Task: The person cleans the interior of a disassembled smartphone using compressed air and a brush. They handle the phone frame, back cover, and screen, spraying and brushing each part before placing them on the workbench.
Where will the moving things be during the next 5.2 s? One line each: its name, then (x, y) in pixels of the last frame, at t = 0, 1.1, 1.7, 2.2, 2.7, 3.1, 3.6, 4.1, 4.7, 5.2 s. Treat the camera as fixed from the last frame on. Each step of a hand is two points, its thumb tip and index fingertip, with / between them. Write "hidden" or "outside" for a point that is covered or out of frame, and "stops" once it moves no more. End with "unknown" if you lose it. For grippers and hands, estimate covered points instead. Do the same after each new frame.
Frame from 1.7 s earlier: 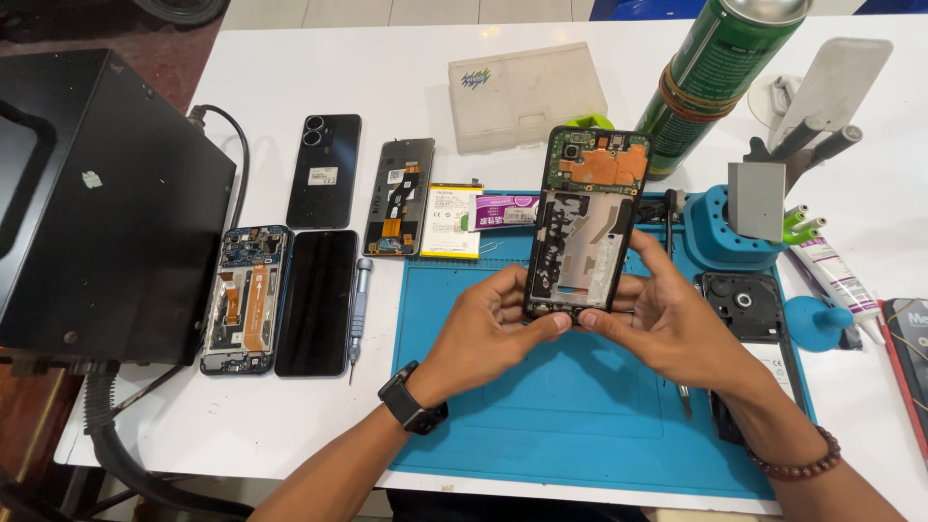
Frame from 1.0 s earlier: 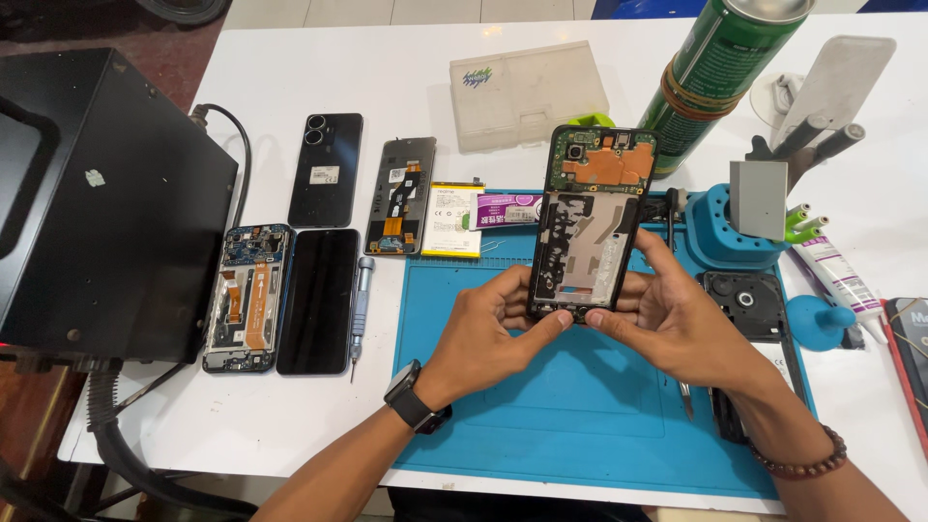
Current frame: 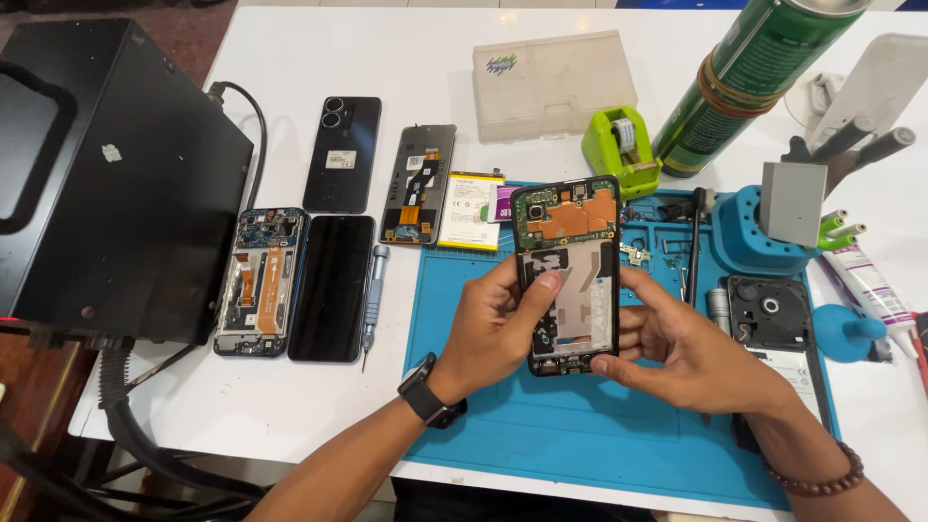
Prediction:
open phone chassis with green board and copper foil: (568, 276) (557, 292) (556, 296) (558, 274) (558, 273) (564, 268) (585, 251) (586, 252) (589, 247) (590, 244)
left hand: (552, 282)/(568, 272) (535, 278)/(555, 287) (531, 284)/(556, 278) (569, 309)/(564, 254) (573, 297)/(562, 245) (557, 283)/(564, 243) (584, 334)/(556, 224) (579, 333)/(547, 216) (577, 340)/(549, 214) (568, 333)/(547, 218)
right hand: (602, 370)/(590, 274) (591, 386)/(575, 281) (592, 386)/(576, 281) (597, 364)/(594, 255) (595, 362)/(596, 253) (603, 356)/(598, 251) (616, 329)/(618, 240) (618, 341)/(621, 239) (620, 337)/(623, 237) (624, 332)/(626, 232)

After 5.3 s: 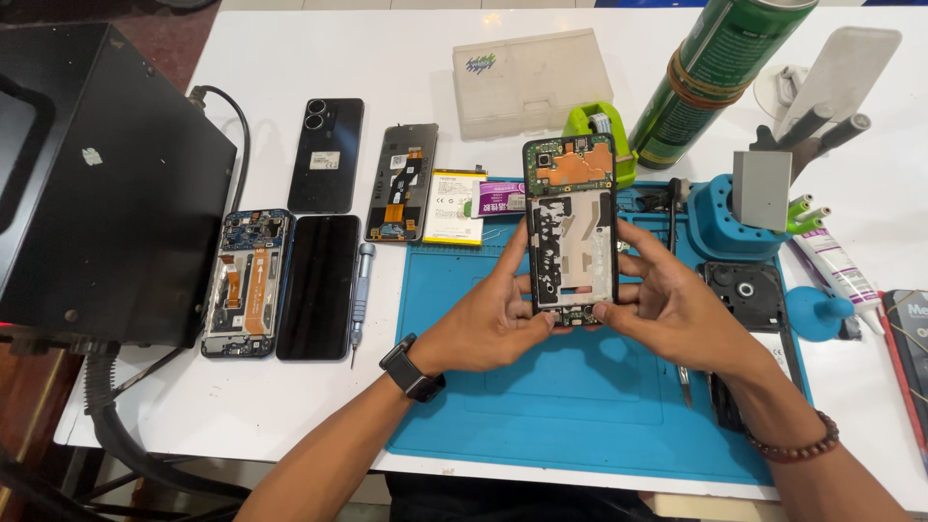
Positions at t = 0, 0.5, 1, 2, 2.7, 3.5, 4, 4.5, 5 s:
open phone chassis with green board and copper foil: (570, 231) (581, 228) (526, 183) (485, 199) (483, 207) (494, 209) (516, 217) (507, 208) (546, 235)
left hand: (550, 318)/(525, 210) (558, 314)/(538, 207) (501, 234)/(500, 186) (461, 230)/(459, 186) (458, 231)/(460, 188) (464, 232)/(465, 186) (487, 244)/(491, 198) (481, 237)/(481, 189) (518, 272)/(511, 217)
right hand: (605, 314)/(607, 220) (614, 316)/(621, 214) (645, 272)/(633, 231) (546, 419)/(518, 347) (486, 392)/(472, 321) (553, 421)/(559, 337) (598, 402)/(566, 367) (529, 415)/(532, 334) (600, 333)/(612, 313)

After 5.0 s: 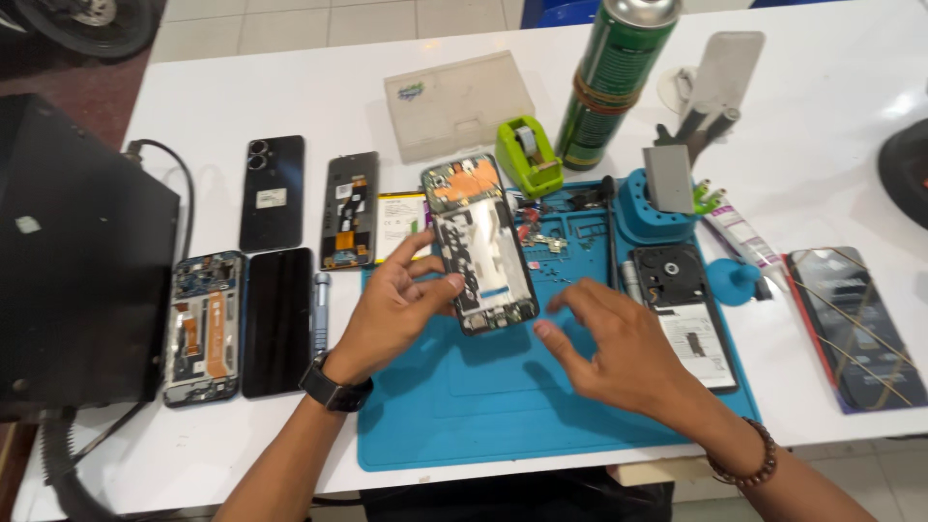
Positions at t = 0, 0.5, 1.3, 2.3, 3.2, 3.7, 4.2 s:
open phone chassis with green board and copper foil: (478, 244) (627, 315) (586, 293) (574, 302) (380, 347) (364, 364) (362, 362)
phone battery with white label and black edge: (696, 345) (696, 345) (696, 345) (696, 347) (516, 311) (382, 354) (367, 366)
left hand: (456, 282)/(446, 231) (602, 326)/(599, 303) (550, 297)/(548, 273) (540, 309)/(535, 278) (363, 349)/(361, 314) (343, 360)/(341, 341) (351, 370)/(344, 344)
right hand: (538, 328)/(549, 308) (648, 344)/(662, 302) (647, 381)/(734, 304) (659, 378)/(734, 316) (542, 311)/(535, 296) (404, 354)/(407, 342) (386, 374)/(413, 341)

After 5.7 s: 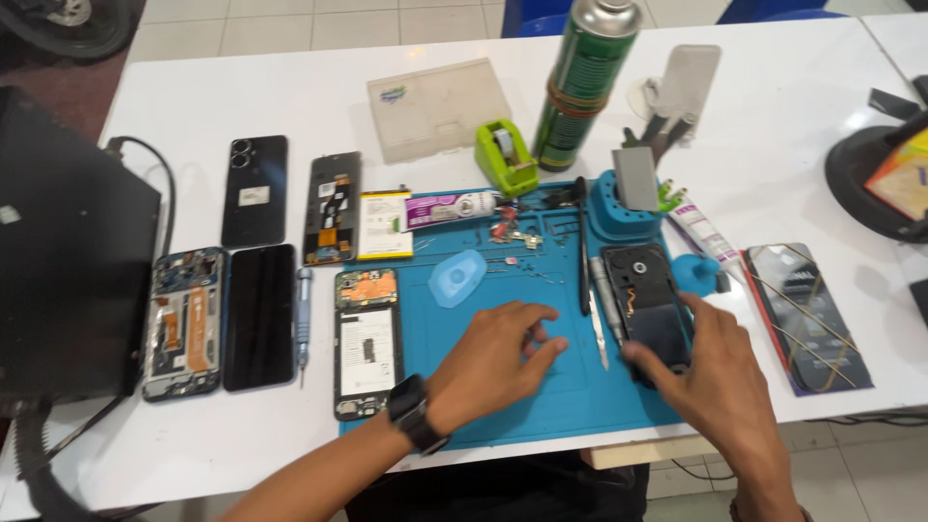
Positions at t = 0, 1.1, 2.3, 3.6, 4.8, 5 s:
black hollow phone frame: (650, 312) (473, 276) (463, 249) (454, 244) (462, 254) (468, 255)
green spray can: (583, 84) (583, 84) (577, 328) (635, 398) (613, 370) (619, 375)
left hand: (561, 347)/(555, 321) (414, 229)/(498, 227) (406, 210)/(486, 210) (392, 205)/(478, 195) (398, 219)/(483, 204) (404, 217)/(489, 202)
right hand: (625, 350)/(684, 296) (562, 106)/(640, 30) (523, 323)/(537, 227) (589, 407)/(600, 313) (548, 391)/(574, 285) (551, 376)/(569, 262)

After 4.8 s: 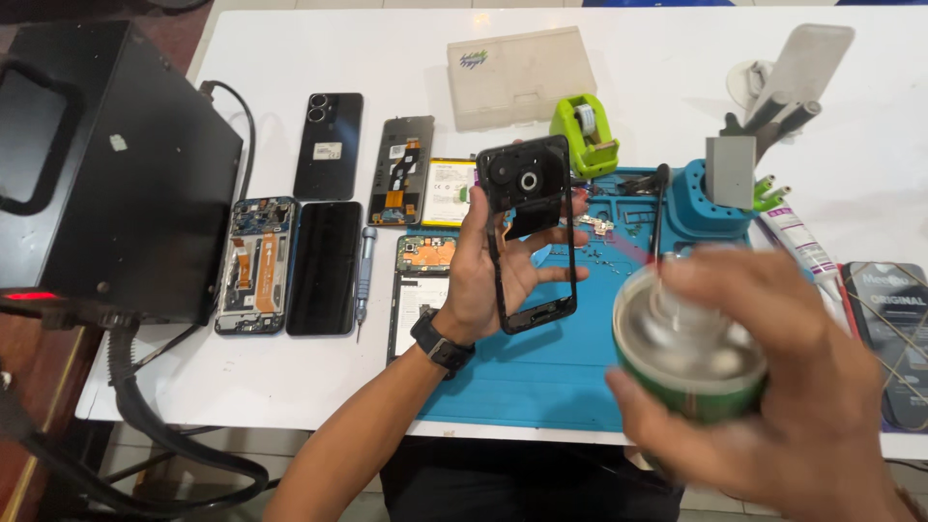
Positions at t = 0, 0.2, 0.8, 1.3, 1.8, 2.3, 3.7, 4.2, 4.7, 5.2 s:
black hollow phone frame: (526, 235) (533, 237) (523, 230) (526, 236) (523, 232) (508, 224) (503, 226) (519, 240) (526, 249) (535, 260)
green spray can: (693, 380) (700, 386) (826, 176) (701, 40) (684, 69) stops
black cleaning brush: (660, 218) (660, 218) (660, 218) (660, 218) (660, 218) (668, 194) (538, 356) (535, 316) (545, 245) (587, 229)
left hand: (469, 191)/(559, 184) (476, 189)/(566, 183) (464, 186)/(556, 183) (470, 185)/(557, 182) (468, 185)/(555, 183) (441, 183)/(533, 170) (428, 192)/(513, 167) (452, 200)/(541, 188) (462, 207)/(511, 159) (473, 217)/(537, 185)
right hand: (621, 392)/(676, 283) (625, 376)/(673, 257) (835, 166)/(885, 103) (677, 15)/outside (688, 118)/(753, 79) (661, 252)/(672, 249) (569, 386)/(551, 351) (571, 363)/(551, 320) (580, 313)/(570, 272) (597, 295)/(589, 249)

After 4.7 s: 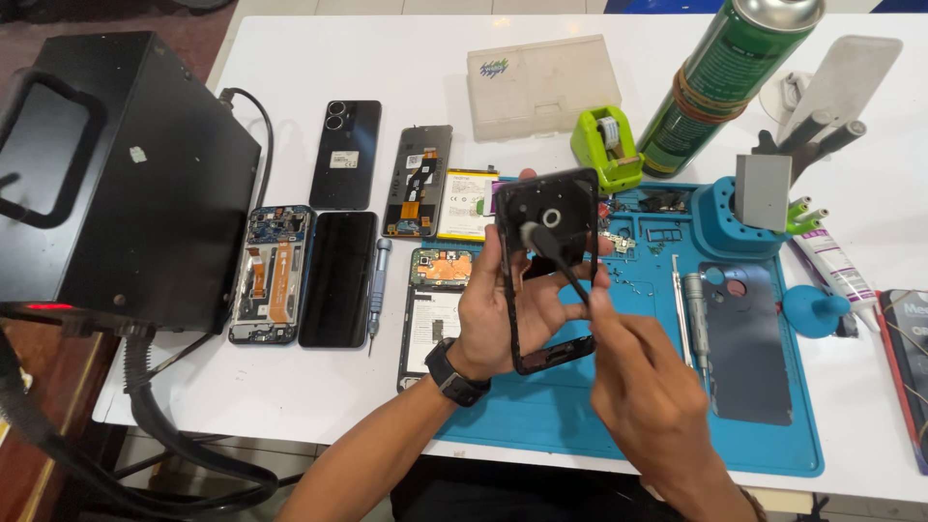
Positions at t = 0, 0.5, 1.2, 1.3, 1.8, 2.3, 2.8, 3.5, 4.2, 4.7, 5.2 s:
black hollow phone frame: (548, 271) (557, 283) (569, 300) (566, 295) (574, 309) (574, 316) (571, 309) (549, 283) (517, 262) (527, 265) (565, 296)
black cleaning brush: (571, 278) (614, 264) (599, 260) (579, 258) (615, 264) (613, 272) (656, 265) (631, 347) (575, 396) (621, 361) (609, 271)
left hand: (483, 227)/(534, 179) (495, 239)/(561, 206) (511, 246)/(593, 247) (513, 245)/(595, 249) (523, 245)/(610, 259) (529, 249)/(608, 259) (523, 244)/(604, 255) (500, 223)/(581, 235) (452, 224)/(526, 207) (461, 228)/(544, 213) (511, 238)/(591, 240)
right hand: (603, 338)/(594, 298) (621, 320)/(614, 275) (615, 320)/(603, 273) (611, 324)/(598, 280) (645, 339)/(635, 277) (667, 340)/(639, 290) (695, 329)/(672, 284) (682, 392)/(647, 345) (621, 437)/(605, 391) (643, 411)/(634, 364) (627, 324)/(625, 270)

